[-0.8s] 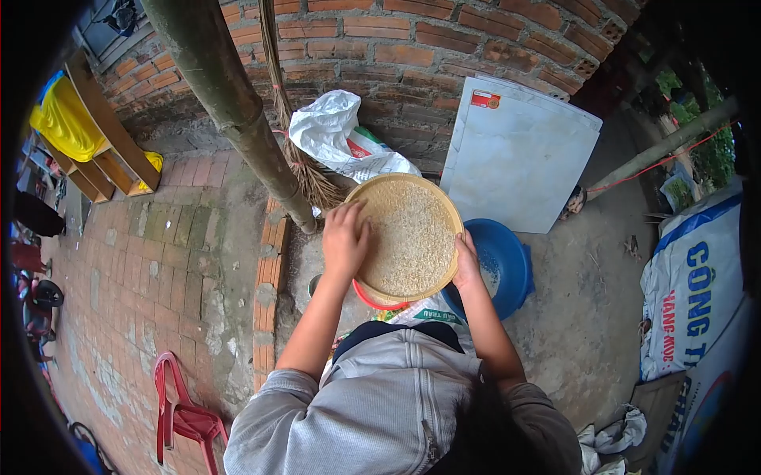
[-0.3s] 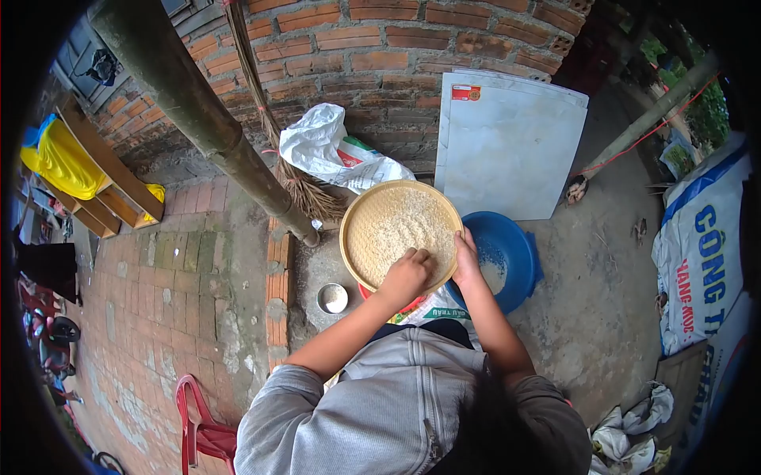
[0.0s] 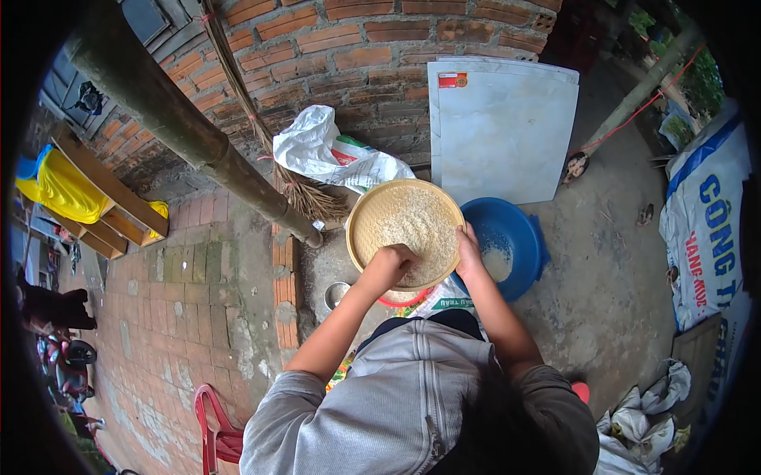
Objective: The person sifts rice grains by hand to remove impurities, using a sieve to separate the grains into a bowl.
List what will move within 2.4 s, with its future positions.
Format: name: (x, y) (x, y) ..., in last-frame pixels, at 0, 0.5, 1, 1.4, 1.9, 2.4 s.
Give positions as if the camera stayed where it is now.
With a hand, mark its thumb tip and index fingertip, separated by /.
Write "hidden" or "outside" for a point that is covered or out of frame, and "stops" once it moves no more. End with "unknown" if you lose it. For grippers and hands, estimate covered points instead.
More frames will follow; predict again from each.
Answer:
round woven bamboo sieve with rice: (405, 234) (425, 240) (421, 243) (400, 243) (380, 246) (405, 233)
left hand: (411, 266)/(416, 260) (385, 239)/(385, 232) (330, 283)/(326, 280) (317, 259)/(318, 254) (406, 233)/(407, 220) (417, 276)/(422, 271)
right hand: (459, 225)/(454, 217) (474, 235)/(470, 227) (467, 235)/(462, 229) (448, 228)/(442, 221) (433, 226)/(427, 217) (457, 224)/(452, 216)

